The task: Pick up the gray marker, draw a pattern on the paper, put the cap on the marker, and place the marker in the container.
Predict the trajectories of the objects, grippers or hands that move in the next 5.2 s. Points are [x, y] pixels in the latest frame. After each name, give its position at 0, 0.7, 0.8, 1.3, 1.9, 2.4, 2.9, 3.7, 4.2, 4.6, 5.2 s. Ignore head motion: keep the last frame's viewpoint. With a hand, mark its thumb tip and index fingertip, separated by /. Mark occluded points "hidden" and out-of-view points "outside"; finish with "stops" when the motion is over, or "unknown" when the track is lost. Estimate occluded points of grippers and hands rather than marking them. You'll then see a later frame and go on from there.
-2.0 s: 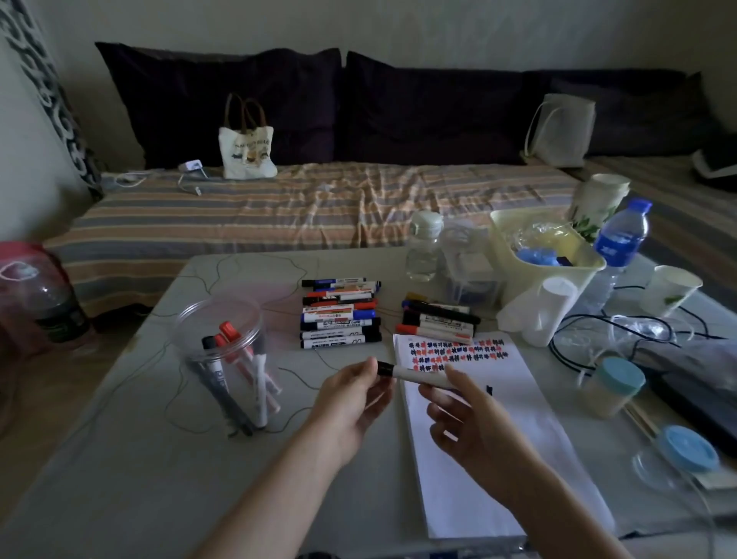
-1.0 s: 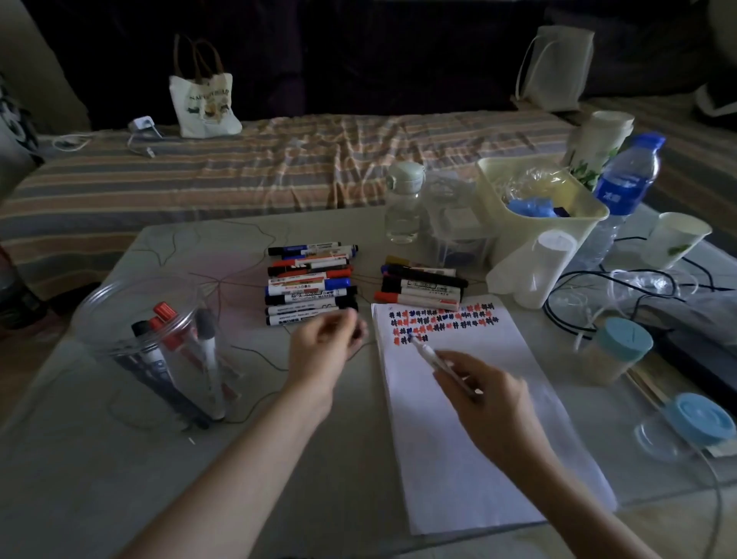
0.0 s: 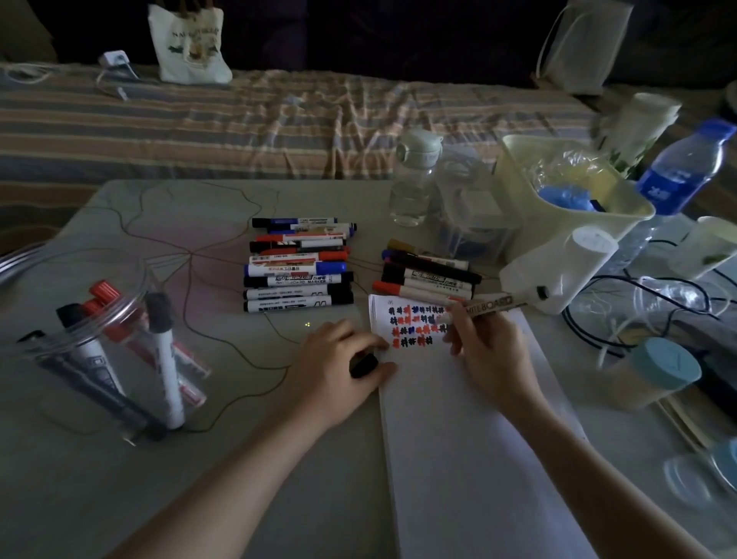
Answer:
gray marker with black cap: [497, 304] [491, 317] [492, 316] [497, 317] [497, 314] [524, 306] [478, 372] [450, 362] [432, 355] [343, 326] [15, 213]
left hand: [397, 364]/[386, 346] [397, 364]/[387, 345] [396, 364]/[386, 344] [395, 363]/[387, 343] [395, 362]/[384, 343] [336, 320]/[335, 312] [310, 366]/[316, 374] [350, 371]/[340, 369] [343, 369]/[329, 372] [267, 342]/[240, 319] outside
right hand: [455, 308]/[450, 328] [445, 325]/[450, 338] [447, 325]/[453, 340] [451, 327]/[456, 342] [449, 329]/[455, 343] [481, 295]/[466, 315] [422, 386]/[409, 417] [396, 399]/[393, 377] [384, 388]/[370, 387] [404, 413]/[389, 401] [249, 358]/[239, 347]

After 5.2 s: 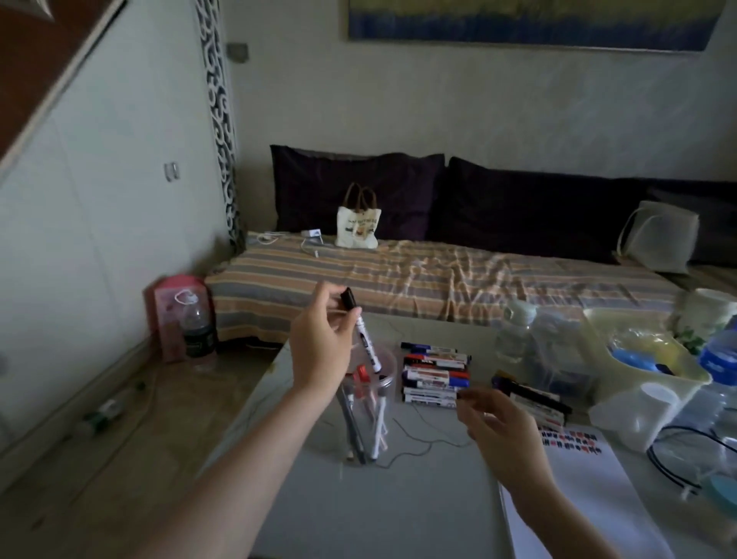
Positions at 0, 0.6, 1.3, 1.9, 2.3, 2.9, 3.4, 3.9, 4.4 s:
gray marker with black cap: [363, 332] [369, 415] stops
gray marker with black cap: [431, 402] [426, 402] [421, 401] [510, 441] [497, 443] [470, 466] [484, 459] [532, 465] [532, 443]
left hand: [359, 309]/[349, 298] [457, 392]/[460, 380] [443, 447]/[439, 436] [444, 444]/[444, 433] [476, 428]/[481, 429] [455, 443]/[465, 444] [466, 430]/[472, 434] [461, 448]/[459, 460] [484, 467]/[491, 460]
right hand: [459, 403]/[458, 396] [493, 432]/[486, 424] [432, 406]/[429, 389] [508, 439]/[512, 443] [513, 455]/[511, 460] [476, 468]/[472, 479] [489, 458]/[486, 460] [541, 482]/[535, 467] [542, 466]/[518, 440]

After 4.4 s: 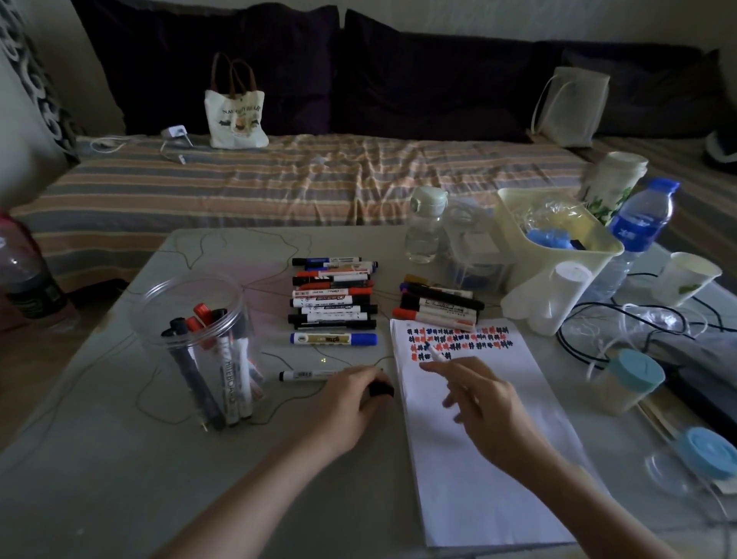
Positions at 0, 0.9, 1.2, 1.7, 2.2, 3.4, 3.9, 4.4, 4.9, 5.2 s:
gray marker with black cap: [440, 357] [502, 329] [498, 329] [494, 330] [496, 329] [456, 377] [436, 373] [431, 360] [325, 340] [249, 311]
left hand: [386, 395]/[394, 386] [415, 384]/[409, 367] [414, 385]/[407, 367] [413, 382]/[408, 368] [412, 382]/[406, 366] [348, 397]/[349, 375] [360, 398]/[355, 380] [359, 387]/[353, 369] [265, 332]/[246, 315] [166, 288]/[131, 282]
right hand: [451, 382]/[422, 360] [465, 339]/[468, 350] [462, 340]/[465, 350] [459, 342]/[464, 353] [463, 342]/[470, 357] [419, 378]/[406, 390] [390, 381]/[383, 399] [379, 374]/[375, 387] [349, 400]/[349, 385] [258, 371]/[263, 350]

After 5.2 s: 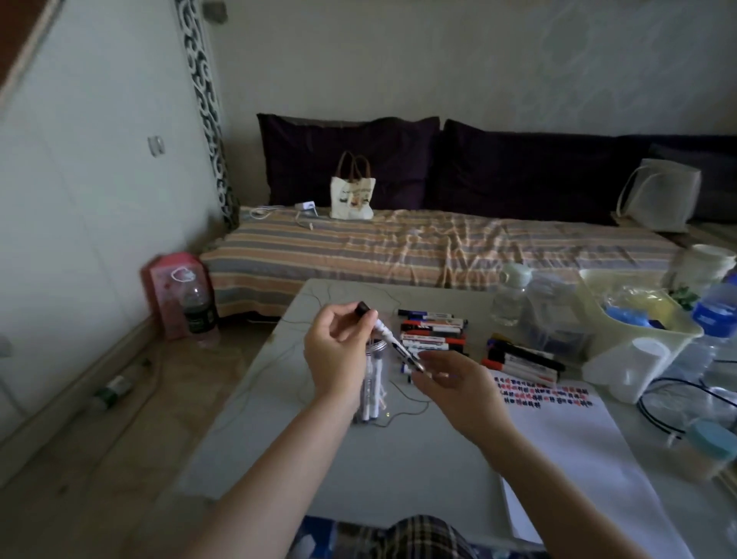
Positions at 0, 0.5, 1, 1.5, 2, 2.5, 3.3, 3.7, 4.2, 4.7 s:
gray marker with black cap: [391, 339] [369, 354] [359, 370] stops
gray marker with black cap: [441, 381] [441, 381] [441, 381] [432, 383] [524, 405] [530, 426] [540, 409] [577, 374] [584, 377] [583, 387]
left hand: [372, 315]/[362, 310] [378, 323]/[370, 317] [438, 409]/[439, 397] [434, 409]/[432, 404] [488, 399]/[489, 399] [495, 386]/[500, 383] [470, 379]/[472, 382] [492, 401]/[494, 402] [507, 419]/[496, 409] [506, 420]/[495, 408]
right hand: [412, 372]/[416, 359] [458, 402]/[452, 394] [484, 398]/[474, 385] [441, 383]/[444, 380] [514, 405]/[510, 407] [520, 411]/[507, 421] [537, 413]/[532, 399] [576, 390]/[582, 362] [553, 388]/[556, 399] [554, 391]/[556, 406]

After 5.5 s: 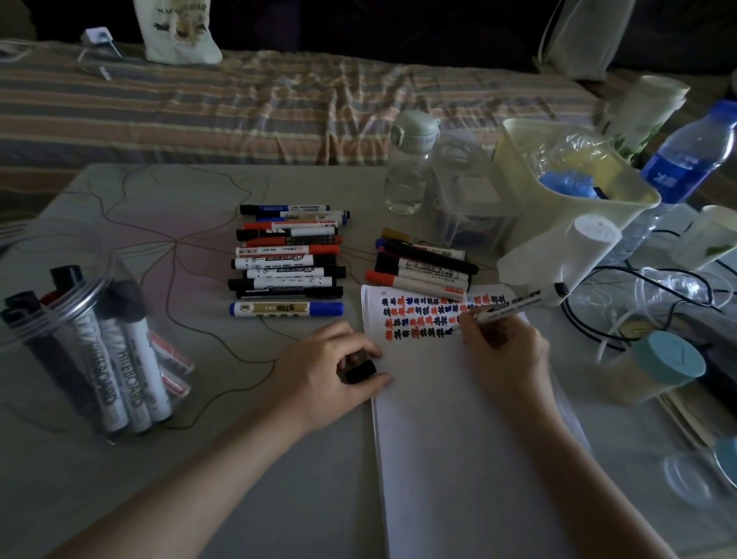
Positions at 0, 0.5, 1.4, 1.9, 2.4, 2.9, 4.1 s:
gray marker with black cap: [510, 307] [509, 305] [516, 301] [450, 330] [419, 327] [431, 317] [19, 282]
left hand: [393, 380]/[381, 355] [394, 378]/[382, 354] [316, 333]/[308, 318] [297, 347]/[296, 334] [315, 346]/[311, 336] [325, 337]/[320, 321] outside
right hand: [464, 317]/[471, 335] [465, 318]/[469, 336] [448, 292]/[431, 320] [392, 323]/[373, 347] [354, 337]/[348, 365] [365, 320]/[360, 344] [280, 329]/[283, 319]

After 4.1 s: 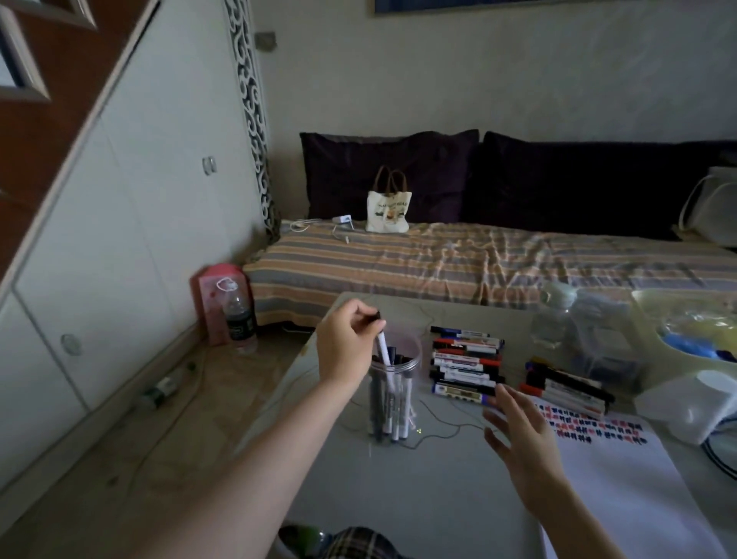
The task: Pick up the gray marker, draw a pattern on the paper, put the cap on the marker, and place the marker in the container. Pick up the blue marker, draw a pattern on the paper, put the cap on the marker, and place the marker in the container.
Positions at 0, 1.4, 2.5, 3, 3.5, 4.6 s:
gray marker with black cap: [383, 349] [402, 385] stops
blue-capped marker: [463, 394] [498, 380] [537, 422] [558, 424] [591, 441] [638, 424]
left hand: [381, 320]/[376, 318] [489, 424]/[475, 409] [517, 401]/[518, 399] [534, 400]/[537, 401] [495, 393]/[503, 395] [547, 451]/[536, 438]
right hand: [497, 388]/[493, 386] [493, 377]/[499, 389] [534, 421]/[531, 444] [553, 420]/[553, 434] [587, 436]/[587, 469] [601, 415]/[597, 419]

